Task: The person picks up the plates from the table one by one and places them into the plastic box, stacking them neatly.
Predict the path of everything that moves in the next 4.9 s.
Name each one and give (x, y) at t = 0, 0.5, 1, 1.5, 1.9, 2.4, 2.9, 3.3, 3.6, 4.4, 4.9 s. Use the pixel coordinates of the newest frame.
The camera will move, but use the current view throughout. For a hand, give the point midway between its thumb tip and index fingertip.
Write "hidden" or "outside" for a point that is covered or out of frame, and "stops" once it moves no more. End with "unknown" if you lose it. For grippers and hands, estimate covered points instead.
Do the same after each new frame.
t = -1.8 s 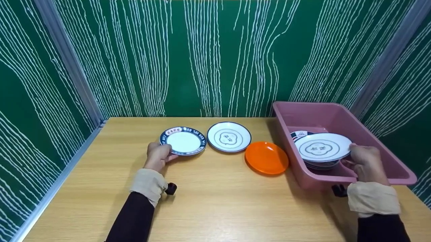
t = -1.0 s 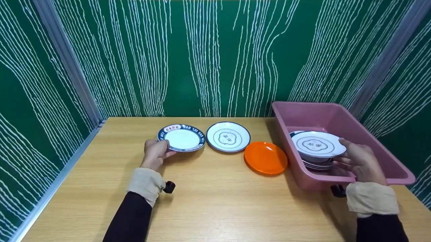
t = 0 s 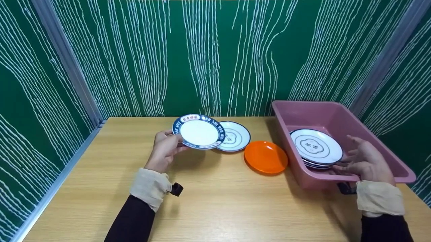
white plate with wide blue lettered rim: (199, 132) (205, 131) (213, 132) (225, 133) (236, 138) (249, 147) (252, 147) (270, 139) (285, 133) (312, 132) (323, 135)
left hand: (188, 134) (195, 132) (201, 131) (210, 133) (219, 138) (230, 146) (232, 144) (229, 142) (225, 144) (212, 147) (213, 147)
right hand: (357, 140) (358, 135) (335, 126) (308, 123) (291, 129) (283, 135) (287, 136) (304, 127) (322, 122) (350, 124) (362, 133)

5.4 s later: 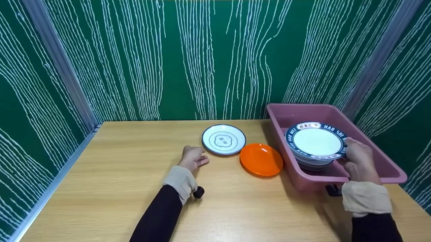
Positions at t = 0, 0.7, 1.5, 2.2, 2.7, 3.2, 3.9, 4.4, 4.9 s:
white plate with wide blue lettered rim: (317, 141) (315, 146) (317, 147) (306, 145) stops
white plate with thin blue rim and center emblem: (224, 140) (224, 140) (222, 140) (221, 142) (223, 143) (218, 141) (216, 132) (233, 128) (252, 127)
left hand: (210, 149) (218, 148) (215, 149) (213, 149) (214, 145) (213, 144) (211, 136) (222, 132) (236, 131)
right hand: (355, 139) (351, 145) (345, 143) (346, 139) (347, 140) (346, 136) (344, 130) (323, 125) (301, 126)

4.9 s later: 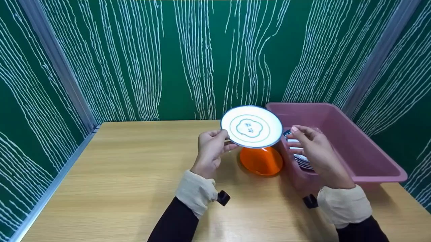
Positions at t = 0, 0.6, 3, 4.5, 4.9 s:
white plate with thin blue rim and center emblem: (251, 126) (270, 132) (309, 132) (308, 141) (307, 140)
left hand: (236, 130) (252, 135) (254, 162) (252, 165) (251, 163)
right hand: (301, 125) (303, 126) (357, 126) (345, 138) (349, 138)

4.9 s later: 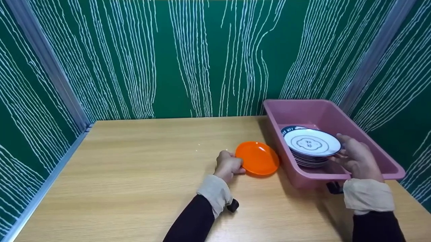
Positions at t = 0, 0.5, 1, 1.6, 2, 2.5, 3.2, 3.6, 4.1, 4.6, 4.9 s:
orange plate: (257, 159) (255, 157) (252, 151) (251, 139) (262, 134) (282, 137) (301, 136) (307, 134) (309, 134) stops
left hand: (248, 161) (247, 159) (245, 154) (243, 143) (252, 137) (269, 141) (283, 148) (294, 161) (303, 166) stops
right hand: (347, 135) (346, 133) (345, 133) (342, 127) (323, 123) (307, 124) (329, 123) (334, 122) (335, 123) (337, 124) (341, 127)

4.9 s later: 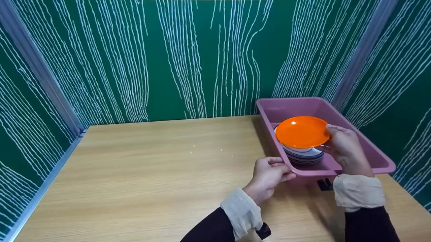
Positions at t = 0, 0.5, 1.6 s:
orange plate: (303, 132) (306, 135) (295, 137)

